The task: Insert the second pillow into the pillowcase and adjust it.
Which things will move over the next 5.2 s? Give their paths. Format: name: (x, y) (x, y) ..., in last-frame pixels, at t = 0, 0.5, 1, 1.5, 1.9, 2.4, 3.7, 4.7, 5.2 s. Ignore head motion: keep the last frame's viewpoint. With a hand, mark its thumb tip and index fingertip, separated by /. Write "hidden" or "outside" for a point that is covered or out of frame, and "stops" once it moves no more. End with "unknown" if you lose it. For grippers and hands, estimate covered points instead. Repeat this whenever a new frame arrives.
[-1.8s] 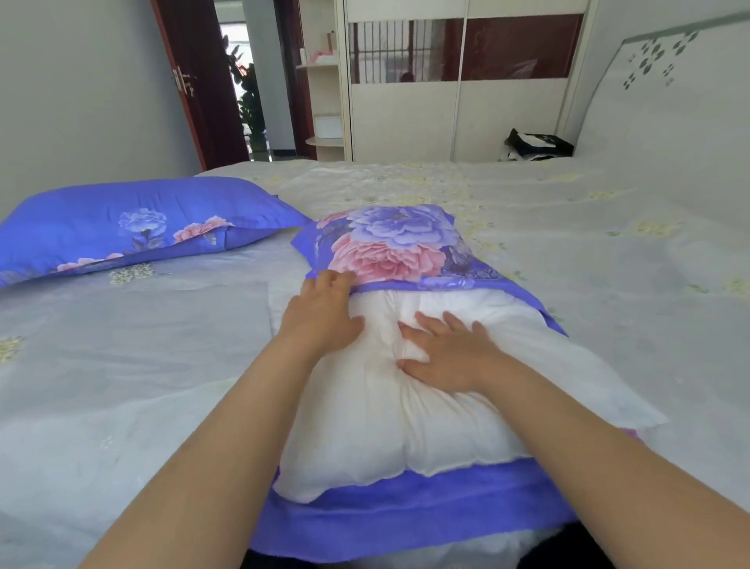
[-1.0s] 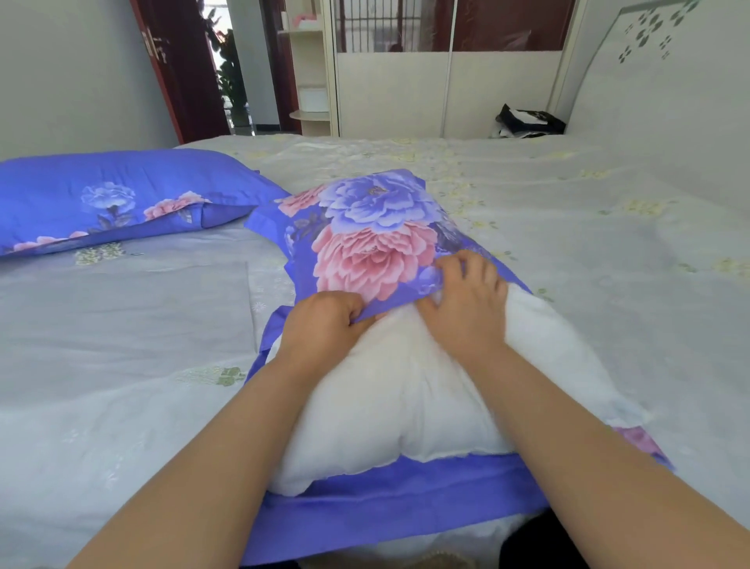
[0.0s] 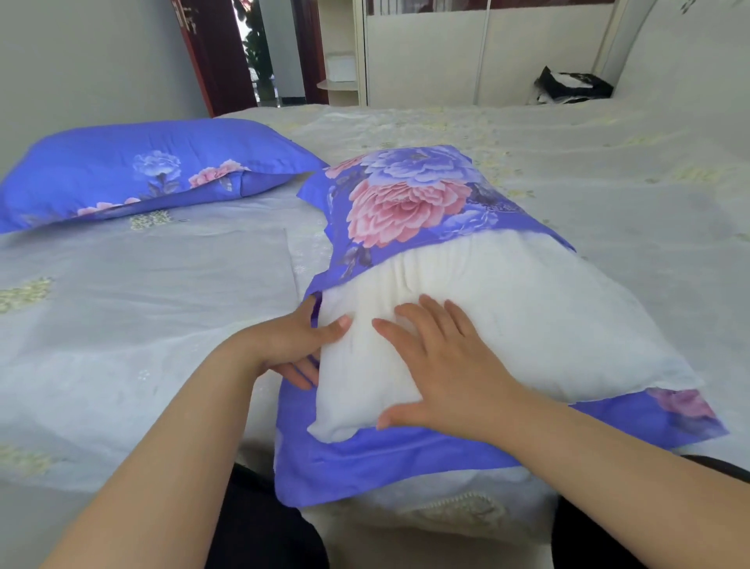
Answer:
white pillow insert: (486, 317) (487, 308) (433, 268) (432, 259) (428, 271) (466, 306) (519, 346) (525, 352) (553, 330)
purple floral pillowcase: (410, 223) (415, 213) (443, 357) (440, 337) (397, 329) (426, 342) (430, 312) (425, 333) (414, 330)
left hand: (356, 316)/(339, 313) (363, 303)/(361, 328) (394, 330)/(381, 306) (403, 311)/(386, 295) (519, 336)/(498, 328) (393, 293)/(379, 297) (411, 283)/(422, 260) (425, 318)/(404, 324) (532, 414)/(589, 335)
right hand: (381, 410)/(388, 321) (398, 406)/(405, 311) (424, 230)/(422, 220) (427, 216)/(429, 204) (381, 236)/(384, 217) (405, 278)/(412, 278) (452, 323)/(450, 329) (447, 322)/(438, 308) (573, 274)/(578, 333)

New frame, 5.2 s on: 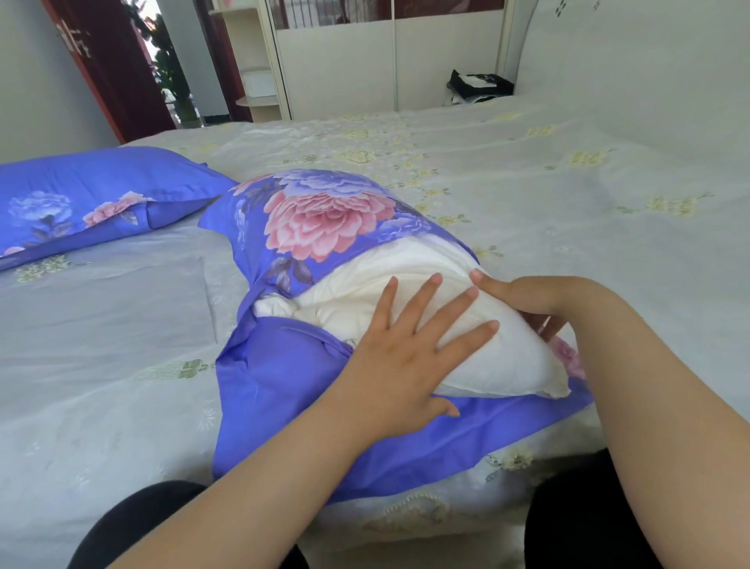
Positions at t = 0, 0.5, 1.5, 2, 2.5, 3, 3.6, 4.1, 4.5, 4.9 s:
white pillow insert: (457, 323) (415, 247) (408, 240) hidden hidden hidden hidden hidden hidden hidden
purple floral pillowcase: (322, 346) (322, 346) (392, 321) (385, 307) (385, 303) (377, 307) (352, 279) (335, 299) (334, 307) (334, 297)
left hand: (446, 408)/(482, 324) (375, 249)/(349, 244) (408, 283)/(395, 290) (350, 266)/(350, 258) (355, 267)/(346, 279) (311, 291)/(259, 271) (282, 261)/(254, 268) (265, 300)/(233, 310) (278, 370)/(245, 350) (230, 330)/(234, 334)
right hand: (466, 267)/(486, 320) (514, 214)/(508, 219) (448, 232)/(435, 214) (420, 297)/(460, 311) (436, 280)/(442, 288) (419, 287)/(434, 298) (436, 231)/(456, 206) (421, 256)/(435, 260) (415, 339)/(429, 307) (442, 297)/(444, 297)

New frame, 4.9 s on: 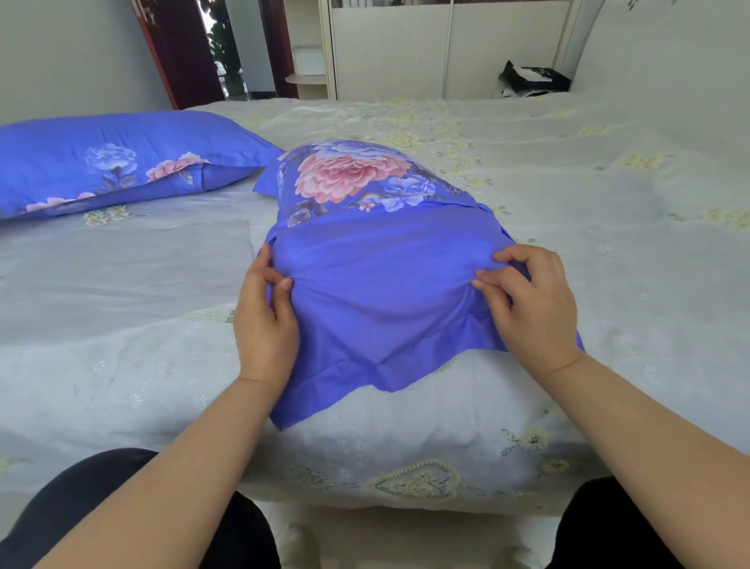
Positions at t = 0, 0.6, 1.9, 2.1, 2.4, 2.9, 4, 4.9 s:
white pillow insert: hidden hidden (377, 236) (372, 234) (386, 219) hidden hidden (369, 200)
purple floral pillowcase: (381, 258) (391, 247) (394, 286) (391, 290) (386, 275) (388, 268) (386, 267) (393, 261)
left hand: (282, 279)/(286, 282) (327, 246)/(327, 254) (341, 270)/(331, 273) (349, 294)/(328, 298) (335, 224)/(306, 230) (314, 210)/(314, 213) (289, 336)/(278, 337) (305, 300)/(304, 308)
right hand: (482, 271)/(483, 272) (472, 234)/(475, 242) (437, 266)/(468, 292) (420, 271)/(413, 237) (413, 264)/(404, 233) (432, 202)/(441, 191) (315, 331)/(335, 336) (296, 317)/(307, 307)

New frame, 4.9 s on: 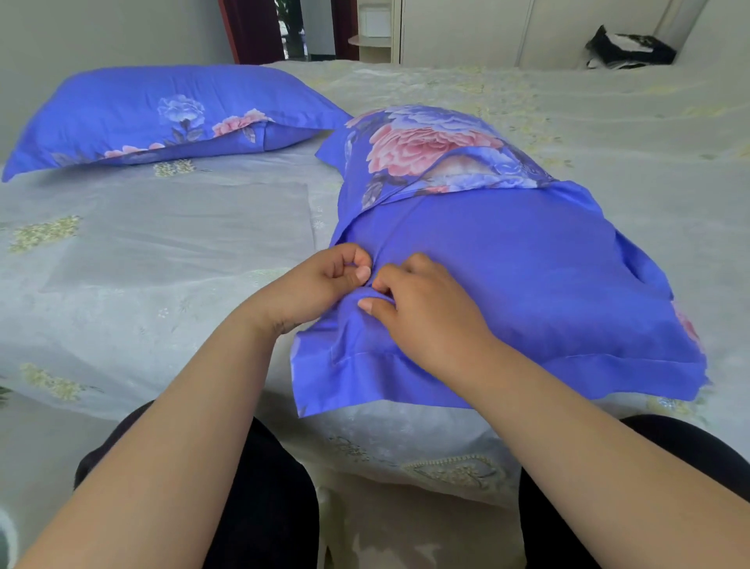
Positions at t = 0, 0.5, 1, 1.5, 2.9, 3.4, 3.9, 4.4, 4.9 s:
purple floral pillowcase: (475, 241) (485, 239) (478, 244) (470, 242) (445, 251) (421, 249) (432, 253) (461, 251) (458, 251)
left hand: (370, 272)/(368, 281) (411, 318)/(387, 297) (384, 424)/(375, 346) (351, 400)/(354, 384) (342, 306)/(330, 317) (297, 288)/(295, 274) (429, 339)/(394, 298) (575, 328)/(558, 296) (563, 307)/(567, 285)
right hand: (362, 290)/(372, 280) (395, 272)/(398, 293) (368, 296)/(375, 267) (364, 258)/(381, 253) (404, 214)/(416, 197) (463, 184)/(482, 157) (580, 277)/(577, 291) (603, 353)/(634, 332) (631, 315)/(627, 332)

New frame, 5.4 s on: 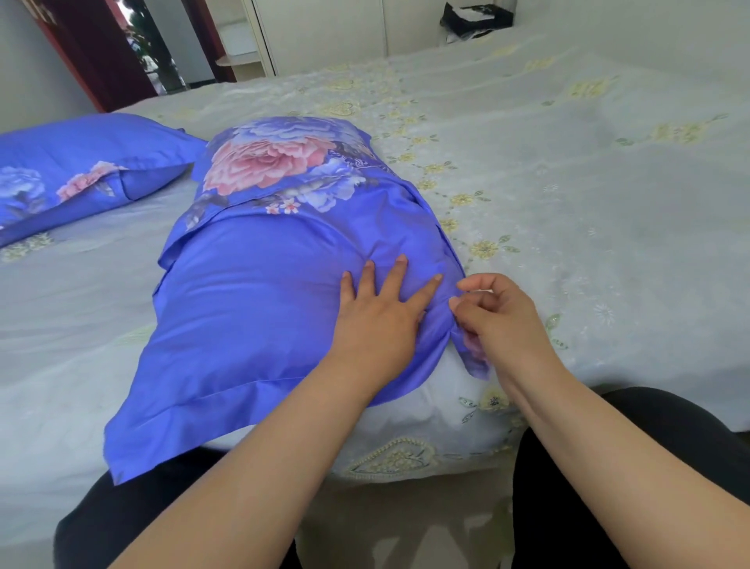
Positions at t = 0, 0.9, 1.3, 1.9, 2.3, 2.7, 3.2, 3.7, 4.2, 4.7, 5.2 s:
white pillow insert: hidden hidden hidden hidden hidden hidden hidden hidden hidden (251, 181) (276, 182)
purple floral pillowcase: (287, 264) (292, 262) (286, 268) (285, 267) (312, 260) (297, 256) (315, 272) (310, 264) (299, 259) (300, 251) (303, 250)
left hand: (422, 307)/(436, 264) (448, 331)/(448, 319) (424, 323)/(423, 330) (408, 273)/(385, 257) (352, 207)/(329, 213) (372, 250)/(352, 263) (327, 247)/(315, 251) (246, 225)/(231, 211) (215, 221)/(211, 211) (207, 217)/(196, 217) (188, 220)/(182, 225)
right hand: (455, 301)/(461, 290) (463, 310)/(477, 331) (436, 302)/(440, 320) (433, 351)/(418, 319) (454, 314)/(428, 297) (498, 266)/(487, 299) (462, 307)/(461, 292) (372, 208)/(366, 209) (367, 213)/(367, 207) (368, 149)/(370, 150) (386, 170)/(391, 177)

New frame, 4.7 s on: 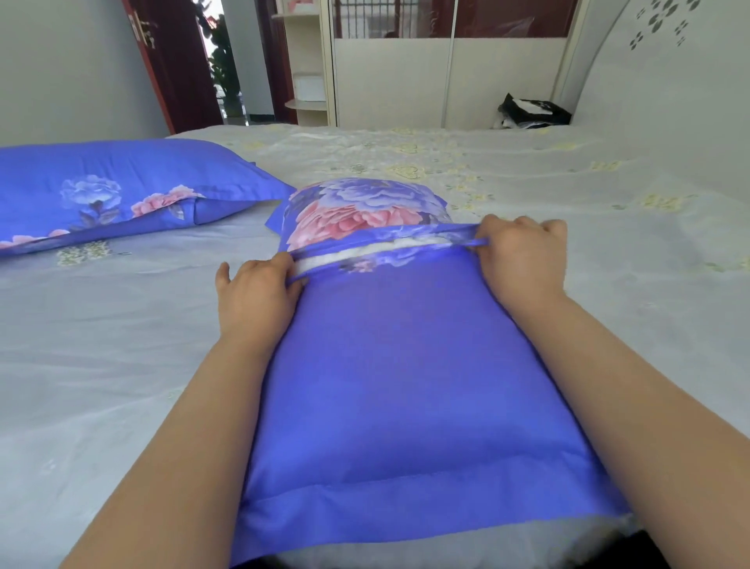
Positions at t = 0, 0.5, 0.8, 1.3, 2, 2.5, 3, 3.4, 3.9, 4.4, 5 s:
white pillow insert: (357, 251) (378, 254) (377, 251) hidden hidden hidden hidden hidden hidden hidden hidden
left hand: (301, 278)/(289, 275) (278, 276)/(271, 279) (279, 272)/(283, 266) (287, 266)/(285, 267) (259, 286)/(267, 265) (265, 303)/(281, 306) (281, 307)/(292, 299) (255, 293)/(250, 294) (274, 276)/(289, 259) (291, 272)/(280, 250) (242, 306)/(255, 295)
right hand: (488, 243)/(488, 243) (494, 263)/(497, 271) (479, 266)/(471, 260) (450, 258)/(465, 264) (485, 264)/(476, 253) (491, 276)/(495, 270) (498, 278)/(496, 272) (497, 278)/(503, 282) (506, 281)/(483, 244) (501, 267)/(505, 246) (534, 300)/(525, 287)

